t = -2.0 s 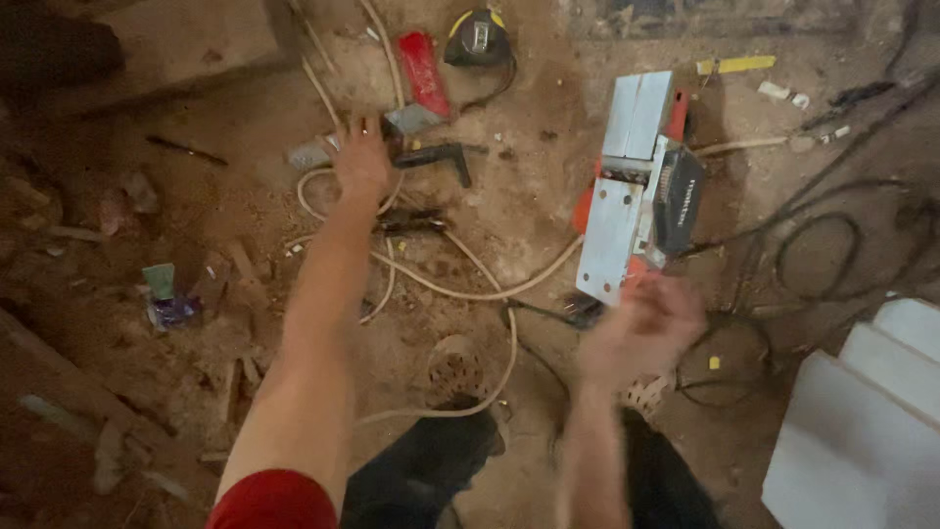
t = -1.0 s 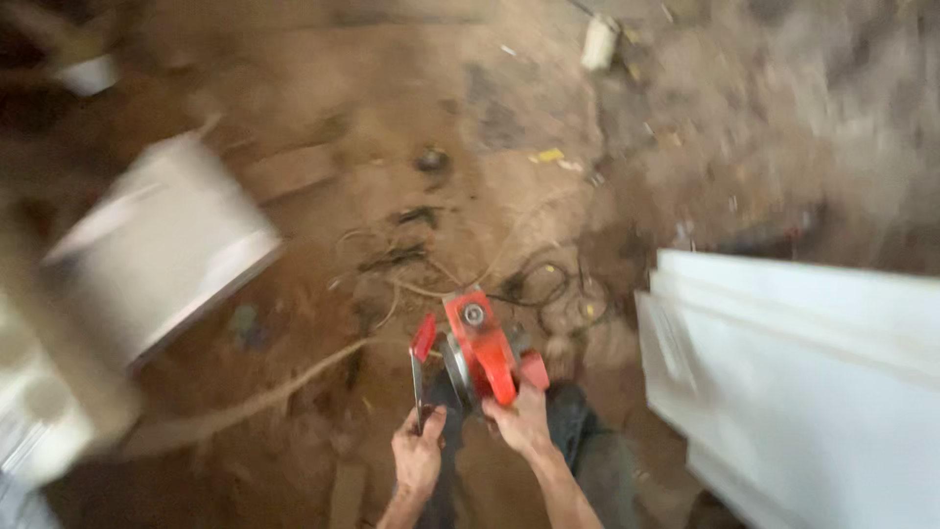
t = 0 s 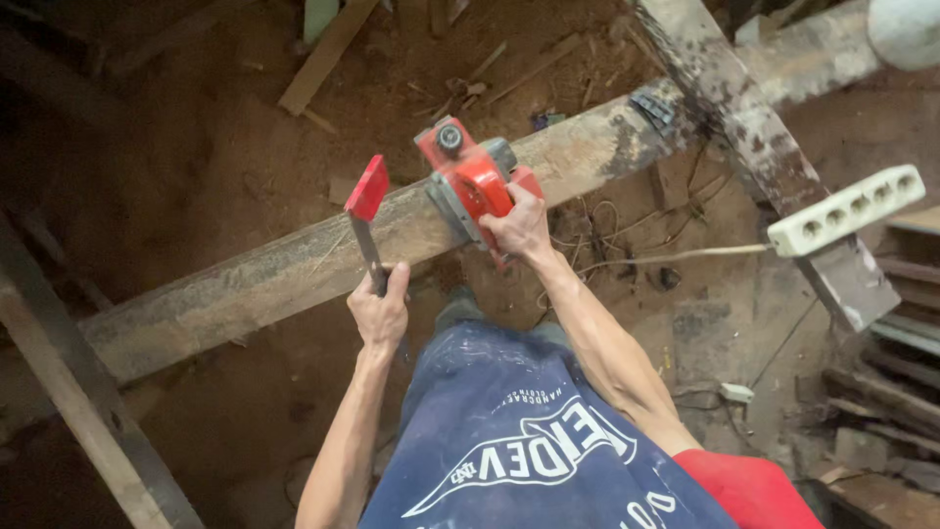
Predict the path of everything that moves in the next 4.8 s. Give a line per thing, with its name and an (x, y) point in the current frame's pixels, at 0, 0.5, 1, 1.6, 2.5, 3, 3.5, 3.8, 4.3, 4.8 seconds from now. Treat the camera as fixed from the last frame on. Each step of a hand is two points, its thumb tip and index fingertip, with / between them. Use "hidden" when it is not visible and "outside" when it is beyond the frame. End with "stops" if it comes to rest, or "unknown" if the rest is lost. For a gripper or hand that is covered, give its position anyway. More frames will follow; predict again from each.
orange electric hand planer: (473, 184) (456, 181) (484, 185) (477, 198) (495, 164) (530, 172) (519, 181) (516, 180) (519, 175) (525, 174)
try square with red handle: (364, 223) (507, 155) (591, 145) (569, 155) (536, 116) stops
left hand: (402, 265)/(405, 273) (490, 211)/(464, 202) (455, 139)/(401, 126) (441, 145)/(422, 152) (541, 163)/(537, 149) (556, 170)/(520, 135) (541, 168)/(497, 139) stops
right hand: (481, 218)/(493, 199) (502, 204)/(480, 174) (620, 144)/(615, 138) (569, 164)/(581, 185) (558, 158)/(530, 155) (566, 169)/(549, 176) (578, 127)/(587, 129) (580, 124)/(597, 134) (582, 120)/(586, 121) (580, 133)/(588, 114)

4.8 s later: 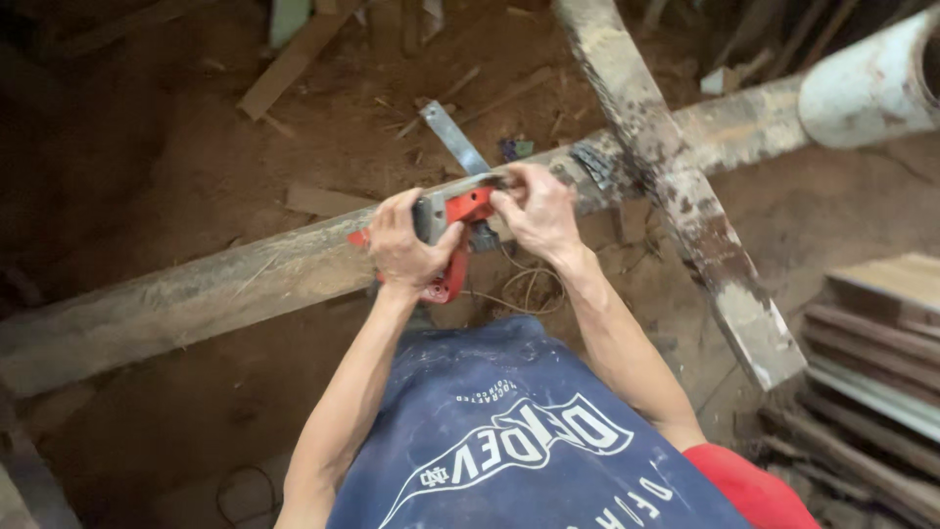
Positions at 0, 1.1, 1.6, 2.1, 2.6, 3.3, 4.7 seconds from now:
orange electric hand planer: (438, 228) (432, 229) (424, 228) (398, 245) (433, 231) (461, 228) (485, 222)
try square with red handle: (470, 156) (470, 156) (541, 194) (439, 170) (436, 169) (357, 188) (394, 225)
left hand: (456, 223)/(416, 187) (452, 220)/(412, 189) (438, 208)/(429, 185) (422, 223)/(418, 175) (432, 207)/(427, 184) (333, 219)/(319, 184) (362, 240)/(353, 239)
right hand: (495, 192)/(506, 174) (539, 176)/(532, 192) (569, 169)/(580, 162) (422, 218)/(412, 198) (426, 214)/(425, 186) (513, 208)/(509, 179) (533, 184)/(511, 175)

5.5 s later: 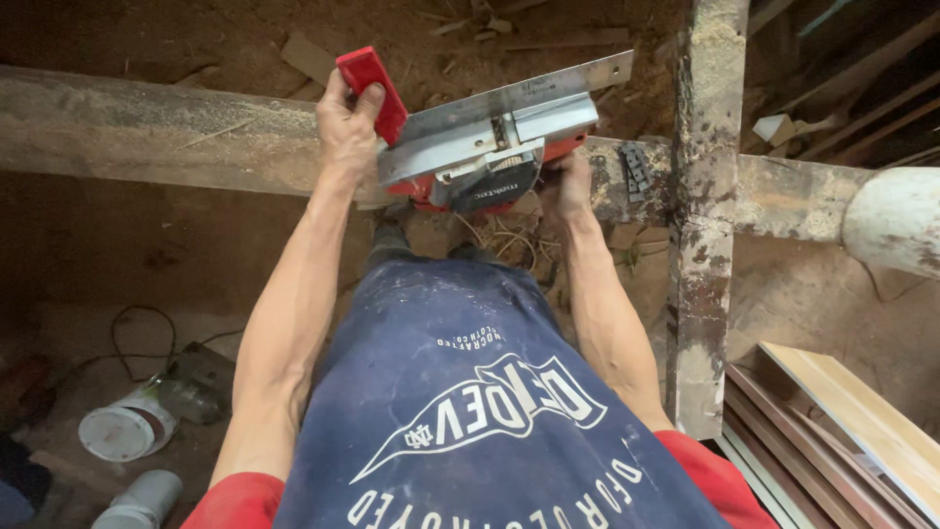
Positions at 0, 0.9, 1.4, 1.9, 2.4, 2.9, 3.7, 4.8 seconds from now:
orange electric hand planer: (489, 156) (491, 152) (491, 154) (493, 151) (492, 151) (493, 150) (498, 149) (534, 155)
try square with red handle: (426, 118) (423, 121) (423, 121) (423, 121) (422, 116) (422, 116) (424, 118) (653, 133)
left hand: (381, 84)/(375, 74) (383, 96)/(373, 72) (387, 99)/(376, 76) (383, 100)/(372, 73) (382, 91)/(374, 69) (385, 93)/(373, 63) (390, 94)/(377, 67) (556, 163)/(544, 129)
right hand: (555, 161)/(550, 148) (567, 125)/(545, 137) (583, 127)/(565, 116) (579, 129)/(562, 116) (578, 132)/(558, 124) (574, 132)/(556, 124) (579, 133)/(558, 128) (696, 145)/(683, 142)

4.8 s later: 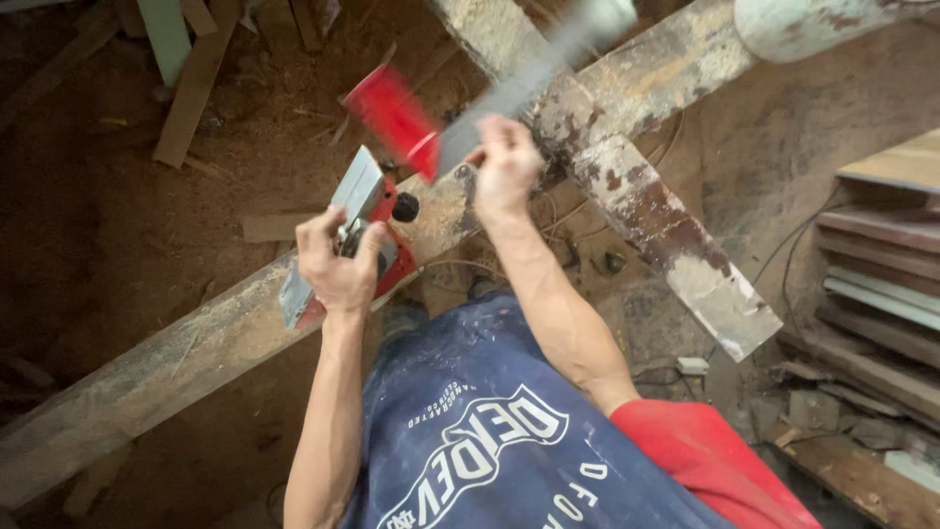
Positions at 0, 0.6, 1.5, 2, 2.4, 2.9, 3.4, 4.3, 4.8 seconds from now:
orange electric hand planer: (350, 238) (326, 247) (354, 279) (324, 280) (314, 271) stops
try square with red handle: (458, 135) (551, 133) stops
small dark planer blade holder: (487, 163) (487, 163) (487, 163) (487, 163) (485, 150) (438, 170) (322, 287) (323, 289) (329, 286)
left hand: (375, 229)/(341, 214) (368, 235)/(353, 229) (366, 282)/(350, 281) (320, 309)/(276, 286) (298, 287)/(262, 270) (292, 285)/(257, 266) (290, 287)/(253, 267) (291, 290)/(254, 265) (295, 291)/(272, 272)
right hand: (492, 122)/(485, 123) (534, 147)/(528, 143) (403, 260)/(417, 203) (489, 152)/(491, 131) (500, 157)/(494, 137) (440, 178)/(438, 176) (334, 292)/(321, 284) (340, 292)/(321, 287) (348, 290)/(326, 285)

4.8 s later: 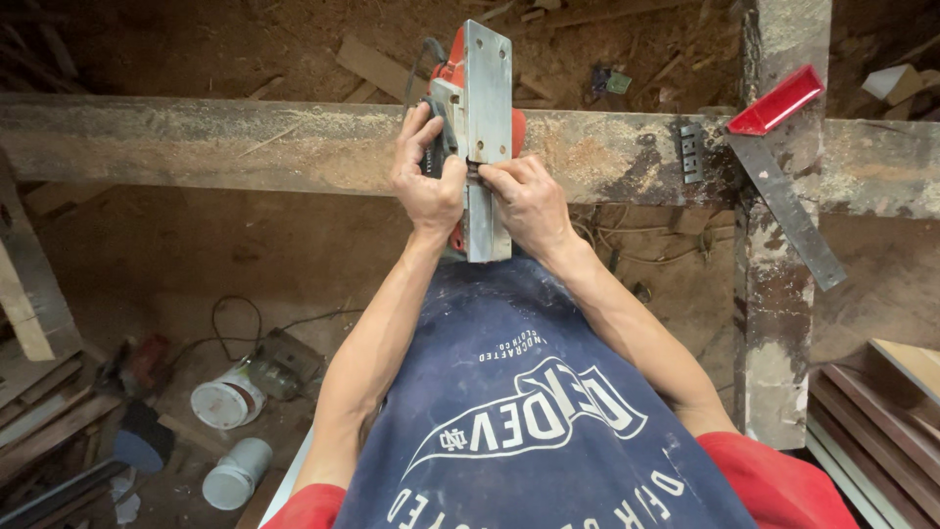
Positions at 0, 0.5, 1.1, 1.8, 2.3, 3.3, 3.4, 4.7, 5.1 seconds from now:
orange electric hand planer: (476, 140) (475, 138) (475, 137) (472, 136) (475, 140) (475, 141) (473, 140) (521, 131) (518, 133)
small dark planer blade holder: (480, 172) (479, 171) (475, 167) (472, 169) (485, 177) (479, 182) (476, 183) (487, 142) (504, 159)
left hand: (449, 155)/(437, 121) (446, 154)/(436, 117) (447, 153)/(436, 112) (448, 157)/(437, 117) (448, 160)/(438, 116) (443, 169)/(439, 123) (444, 172)/(436, 123) (481, 138)/(474, 74) (476, 151)/(470, 85)
right hand: (495, 187)/(483, 170) (493, 185)/(485, 168) (482, 175)/(477, 161) (475, 174)/(477, 169) (514, 151)/(511, 149) (501, 180)/(506, 178) (501, 179)/(508, 182) (510, 163)/(512, 156) (507, 226)/(514, 217)

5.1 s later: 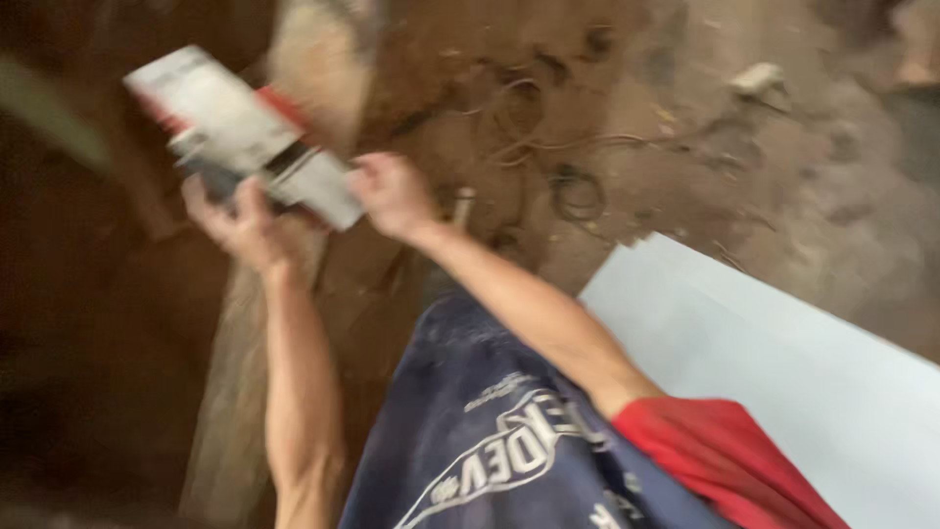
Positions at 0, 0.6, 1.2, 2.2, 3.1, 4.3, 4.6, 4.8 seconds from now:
orange electric hand planer: (242, 141) (273, 145) (273, 145) (273, 145) (273, 145) (269, 153) (276, 159) (268, 159)
small dark planer blade holder: (288, 160) (305, 159) (305, 159) (305, 159) (305, 159) (311, 168) (308, 170) (303, 173)
black L-shaped socket wrench: (551, 63) (551, 63) (551, 63) (566, 72) (487, 125) (331, 42) stops
left hand: (252, 187)/(196, 173) (477, 180)/(468, 175) (624, 146)/(609, 146) (571, 88)/(569, 70) (509, 150)/(480, 128) (294, 183)/(243, 182) (298, 192)/(243, 182) (296, 191)/(239, 183)
right hand: (356, 177)/(360, 166) (568, 176)/(568, 175) (616, 142)/(619, 142) (580, 122)/(585, 118) (521, 159)/(511, 148) (331, 152)/(322, 150) (329, 153)/(319, 147) (323, 160)/(313, 156)

